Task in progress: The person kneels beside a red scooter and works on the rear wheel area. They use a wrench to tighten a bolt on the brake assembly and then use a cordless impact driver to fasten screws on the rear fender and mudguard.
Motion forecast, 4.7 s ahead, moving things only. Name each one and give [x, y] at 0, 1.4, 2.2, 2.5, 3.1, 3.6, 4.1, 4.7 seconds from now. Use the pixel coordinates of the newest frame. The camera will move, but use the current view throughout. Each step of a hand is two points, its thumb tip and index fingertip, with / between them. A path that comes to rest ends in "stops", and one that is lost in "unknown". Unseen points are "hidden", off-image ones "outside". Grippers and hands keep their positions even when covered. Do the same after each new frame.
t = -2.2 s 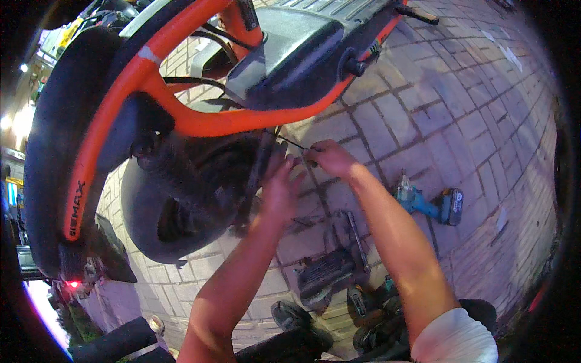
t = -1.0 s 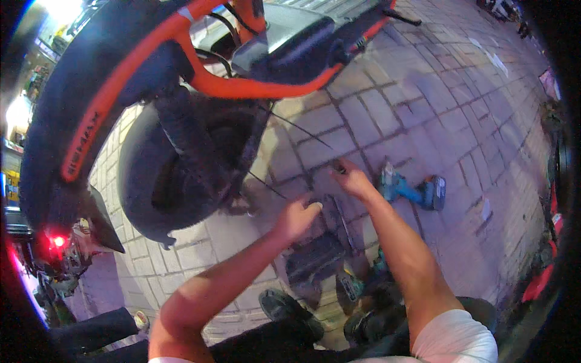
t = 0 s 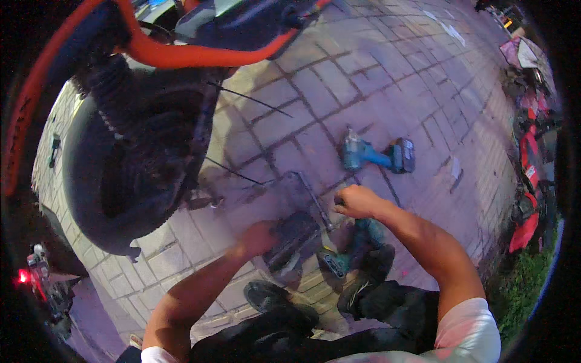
long metal socket extension wrench: [314, 200] [310, 191] [306, 209] [291, 203] [302, 227] [279, 224] [336, 213] [267, 219]
grey slotted metal bracket: [294, 192] [294, 192] [294, 192] [294, 192] [294, 192] [294, 192] [292, 203] [265, 225]
black ribbed plastic cover: [291, 241] [299, 261] [299, 273] stops
left hand: [279, 236]/[279, 227] [286, 270]/[282, 255] [282, 204]/[277, 197] [262, 184]/[268, 185] [272, 199]/[275, 195] [263, 215]/[266, 211] [286, 212]/[273, 207] [255, 228]/[256, 211]
right hand: [335, 211]/[342, 203] [315, 207]/[321, 196] [317, 212]/[322, 220] [301, 204]/[307, 210] [299, 214]/[295, 213] [280, 230]/[271, 211] [322, 208]/[324, 191] [279, 227]/[261, 211]

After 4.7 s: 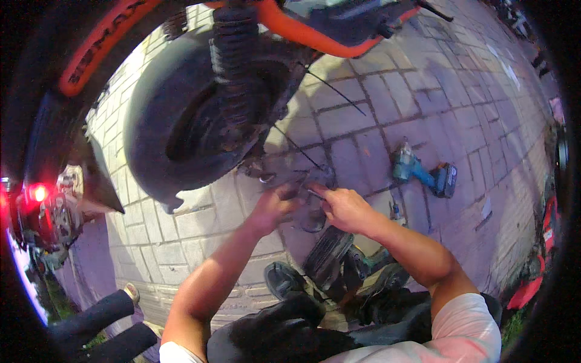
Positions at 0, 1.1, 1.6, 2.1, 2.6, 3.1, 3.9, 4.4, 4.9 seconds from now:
long metal socket extension wrench: [320, 194] [316, 192] [331, 173] [332, 167] [353, 167] [311, 130] [310, 131] [309, 135] [313, 136]
grey slotted metal bracket: [311, 201] [310, 190] [314, 190] [307, 192] [316, 200] [299, 158] [282, 153] [277, 154] [273, 153]
left hand: [303, 201]/[306, 186] [300, 197]/[305, 190] [306, 198]/[311, 187] [289, 191]/[295, 180] [294, 210]/[305, 200] [280, 153]/[286, 151] [265, 153]/[270, 146] [252, 157]/[263, 151] [355, 186]/[364, 181]
right hand: [325, 206]/[312, 186] [321, 201]/[306, 178] [331, 180]/[325, 158] [331, 170]/[335, 158] [348, 178]/[361, 158] [309, 138]/[319, 131] [311, 139]/[322, 131] [306, 139]/[312, 136] [309, 131]/[311, 129]

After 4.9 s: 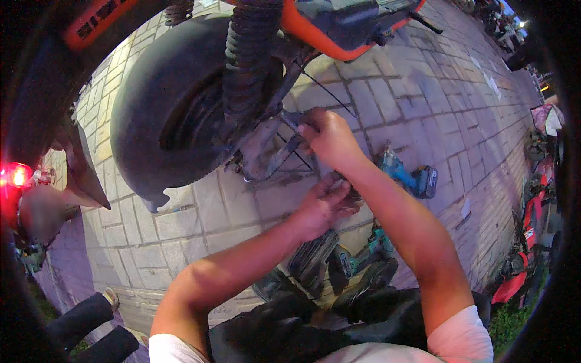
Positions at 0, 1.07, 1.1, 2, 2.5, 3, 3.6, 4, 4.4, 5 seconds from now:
long metal socket extension wrench: [304, 134] [319, 148] [320, 149] [319, 148] [312, 146] [313, 145] [299, 176] [294, 173] [294, 173] [282, 173]
grey slotted metal bracket: [267, 148] [290, 141] [290, 141] [290, 141] [290, 141] [290, 141] [290, 141] [290, 141] [290, 141] [281, 137]
left hand: [345, 184]/[352, 179] [278, 157]/[296, 164] [277, 157]/[296, 164] [285, 210]/[281, 200] [276, 218]/[281, 211] [285, 174]/[289, 163] [242, 145]/[252, 142] [238, 151]/[247, 143] [242, 151]/[250, 146] [254, 156]/[254, 148]
right hand: [302, 129]/[302, 127] [350, 174]/[345, 172] [353, 172]/[345, 172] [353, 159]/[334, 165] [343, 158]/[341, 158] [340, 176]/[335, 169] [340, 199]/[334, 192] [338, 194]/[327, 196] [342, 193]/[331, 190] [309, 201]/[306, 196]

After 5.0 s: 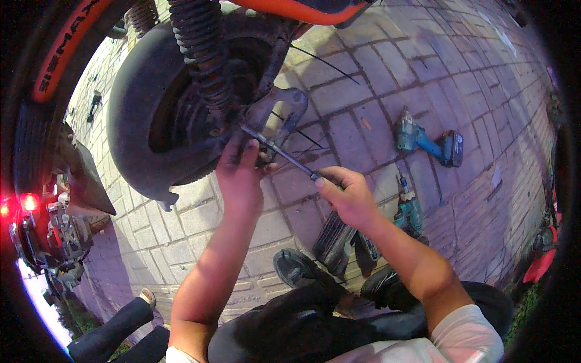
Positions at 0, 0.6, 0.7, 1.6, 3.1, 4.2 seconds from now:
long metal socket extension wrench: [287, 157] [288, 160] [292, 159] [285, 148] [299, 157] [292, 165]
left hand: [253, 143]/[253, 135] [212, 151]/[219, 149] [218, 155]/[223, 154] [214, 150]/[219, 149] [299, 176]/[304, 181] [257, 161]/[267, 159]
right hand: [318, 184]/[316, 178] [315, 190]/[317, 179] [323, 188]/[324, 176] [321, 175]/[322, 169] [345, 173]/[322, 181] [322, 197]/[311, 187]

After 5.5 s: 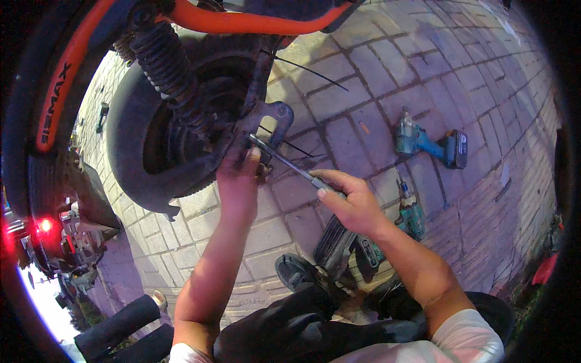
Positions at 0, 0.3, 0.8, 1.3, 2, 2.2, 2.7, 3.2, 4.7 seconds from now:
blue cordless impact wrench: [429, 146] [429, 146] [429, 146] [429, 146] [429, 146] [429, 146] [422, 139] [408, 141] [356, 227]
grey slotted metal bracket: [263, 132] [263, 133] [260, 135] [256, 142] [250, 145] stops
left hand: [255, 151]/[254, 143] [261, 156]/[257, 144] [254, 150]/[257, 144] [233, 173]/[243, 167] [260, 179]/[281, 174] [283, 168]/[307, 167] [281, 165]/[292, 163] [294, 169]/[299, 156] [295, 169]/[299, 161]
right hand: [321, 193]/[314, 175] [314, 192]/[308, 172] [317, 187]/[310, 169] [314, 185]/[308, 164] [322, 167]/[313, 174] [323, 156]/[302, 167] [416, 145]/[412, 120] [395, 143]/[396, 128] [337, 235]/[338, 234]

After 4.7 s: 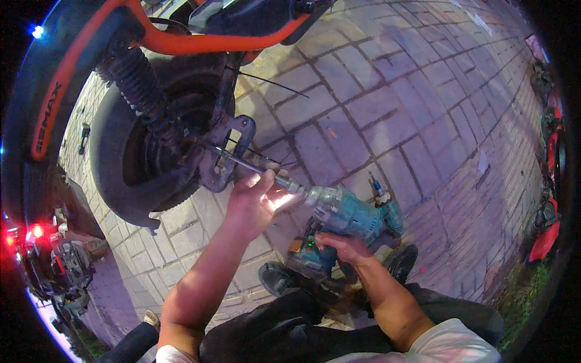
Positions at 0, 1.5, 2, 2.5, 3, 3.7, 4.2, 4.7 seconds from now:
blue cordless impact wrench: [334, 229] [349, 222] [349, 226] [348, 222] [343, 233] [326, 240] [324, 240] [427, 178]
long metal socket extension wrench: [259, 171] [277, 152] [280, 147] [279, 147] [262, 181] [257, 181] [254, 181] [383, 80]
left hand: [270, 176]/[274, 168] [279, 149]/[295, 148] [283, 141]/[296, 143] [277, 141]/[291, 142] [260, 177]/[274, 178] [247, 178]/[264, 177] [247, 175]/[263, 170] [316, 202]/[321, 193]
right hand: [317, 239]/[318, 237] [337, 226]/[334, 221] [340, 226]/[334, 221] [336, 221]/[333, 215] [327, 238]/[325, 222] [313, 250]/[310, 232] [310, 250]/[311, 235] [432, 161]/[424, 162]

